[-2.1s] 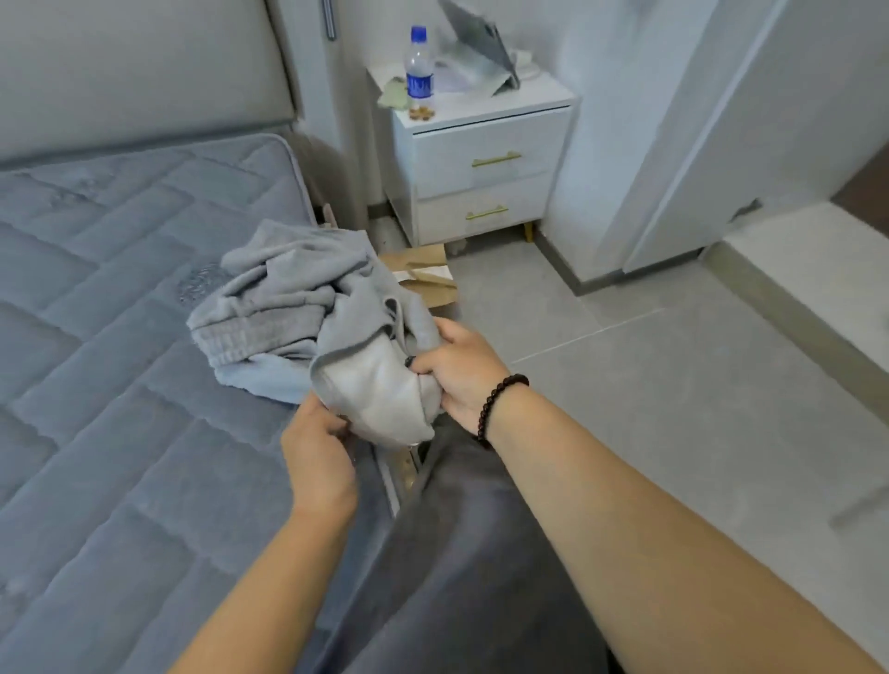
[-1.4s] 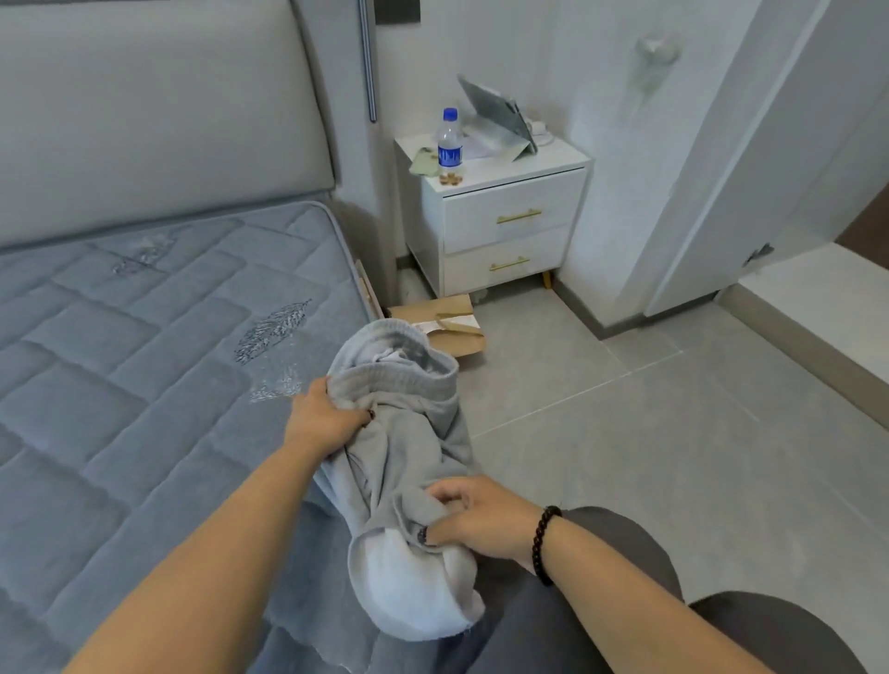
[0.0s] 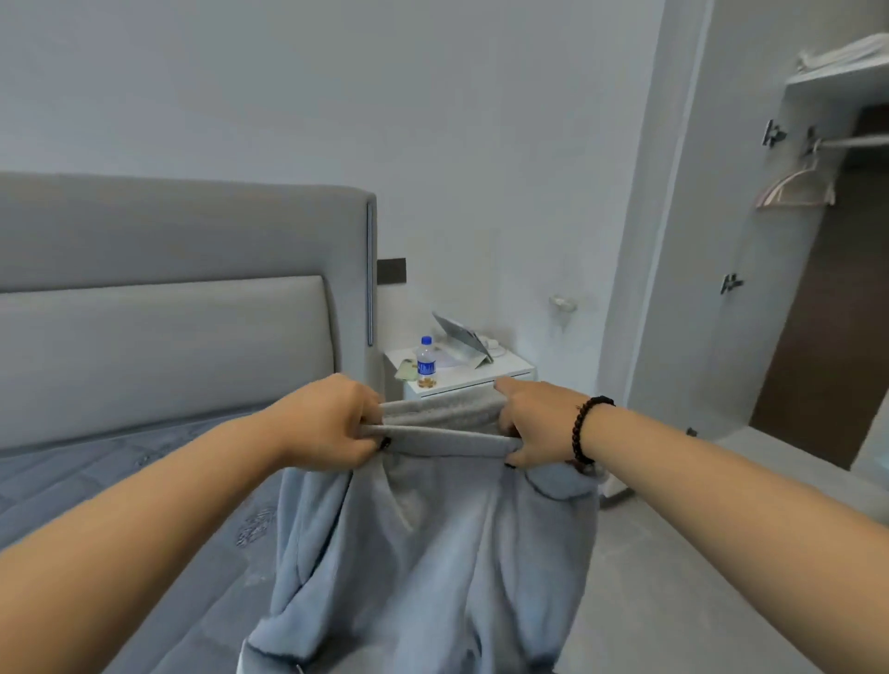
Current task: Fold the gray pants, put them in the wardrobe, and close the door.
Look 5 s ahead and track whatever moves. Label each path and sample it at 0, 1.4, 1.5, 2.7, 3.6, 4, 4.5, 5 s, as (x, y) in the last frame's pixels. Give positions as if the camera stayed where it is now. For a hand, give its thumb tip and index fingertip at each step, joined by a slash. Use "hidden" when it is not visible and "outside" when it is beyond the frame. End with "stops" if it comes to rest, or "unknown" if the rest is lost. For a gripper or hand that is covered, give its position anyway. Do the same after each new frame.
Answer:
gray pants: (431, 542) (456, 449) (460, 452) (418, 415) (216, 457) (269, 453) (293, 476) (190, 360)
left hand: (374, 437)/(349, 444) (328, 315)/(322, 319) (360, 336)/(351, 344) (400, 251)/(397, 215) (233, 290)/(247, 239) (190, 299)/(194, 249) (180, 391)/(206, 376) (78, 374)/(103, 355)
right hand: (504, 457)/(529, 444) (639, 308)/(678, 309) (618, 307)/(634, 304) (467, 336)/(485, 320) (318, 444)/(302, 385) (347, 370)/(387, 341) (338, 336)/(316, 309) (267, 344)/(256, 317)

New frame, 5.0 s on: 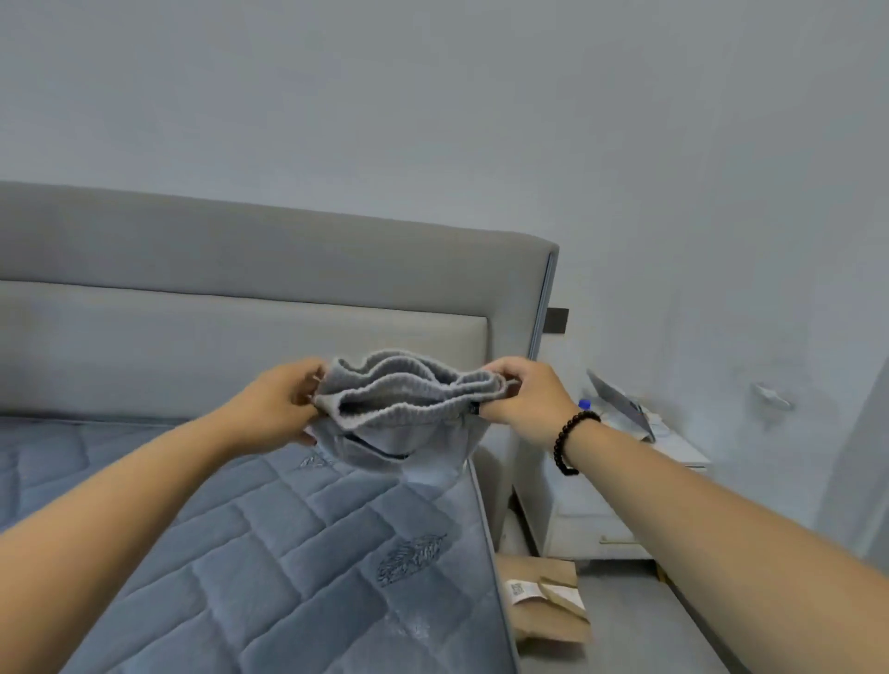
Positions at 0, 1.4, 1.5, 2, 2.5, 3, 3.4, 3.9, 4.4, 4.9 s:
gray pants: (406, 417) outside hidden hidden hidden outside (711, 668) outside outside outside
left hand: (315, 409)/(336, 395) outside unknown
right hand: (478, 417)/(474, 386) outside/(477, 667) unknown

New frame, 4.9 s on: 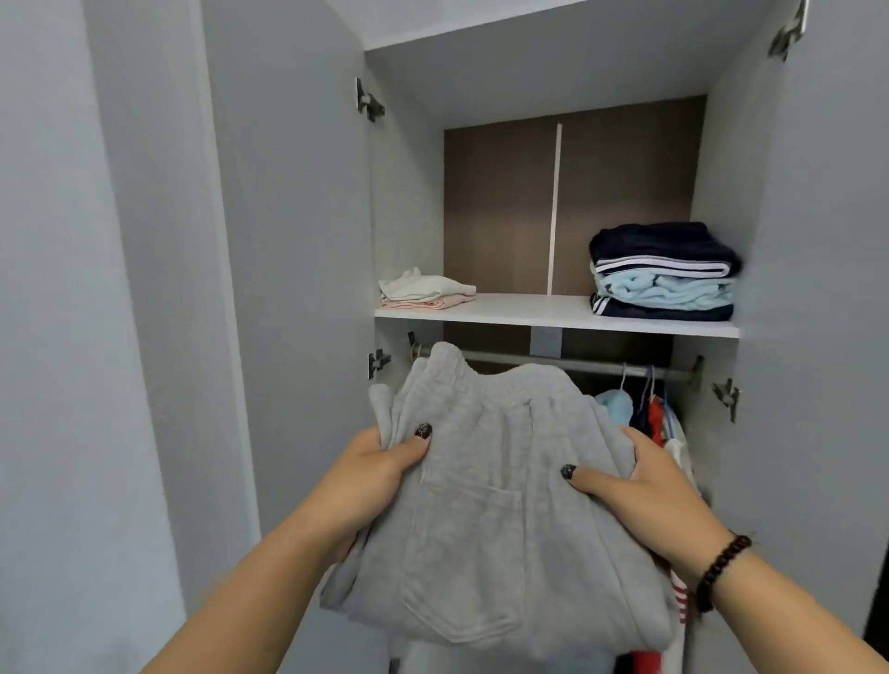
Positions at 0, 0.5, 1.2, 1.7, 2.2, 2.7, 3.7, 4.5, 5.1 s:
gray pants: (493, 507) (528, 337) (530, 294) (537, 309) (527, 297) (541, 297) stops
white wardrobe door: (303, 292) (303, 292) (303, 292) (303, 292) (303, 292) (303, 292) (267, 238) (345, 243) (438, 246)
left hand: (430, 427)/(444, 432) (482, 283)/(489, 286) (493, 256)/(491, 265) (507, 275)/(506, 275) (510, 288)/(504, 303) (447, 301)/(437, 320) (247, 359)/(239, 344) (385, 371)/(344, 305) (512, 352)/(459, 300)
right hand: (561, 470)/(578, 436) (584, 299)/(589, 292) (555, 270)/(572, 263) (552, 277)/(561, 260) (531, 297)/(538, 300) (512, 327)/(512, 318) (246, 297)/(216, 279) (401, 314)/(367, 294) (532, 316)/(494, 284)

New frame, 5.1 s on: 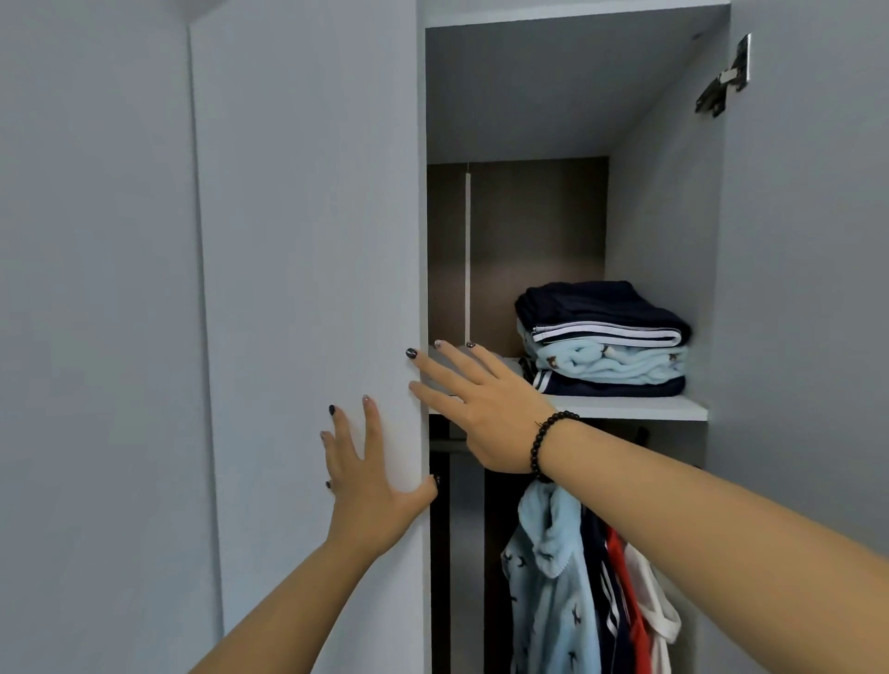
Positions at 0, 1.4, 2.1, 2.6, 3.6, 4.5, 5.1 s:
white wardrobe door: (317, 327) (321, 328) (330, 357) stops
white wardrobe door: (808, 333) (808, 333) (808, 333) (879, 348) (640, 321) (596, 336) (591, 344)
left hand: (442, 473)/(359, 399) (466, 442)/(405, 384) outside outside (555, 517)/(495, 432) (466, 438)/(414, 399) (467, 443)/(424, 410)
right hand: (471, 422)/(412, 378) (516, 408)/(475, 351) outside outside (536, 350)/(504, 304) (459, 338)/(459, 293) (452, 348)/(460, 304)

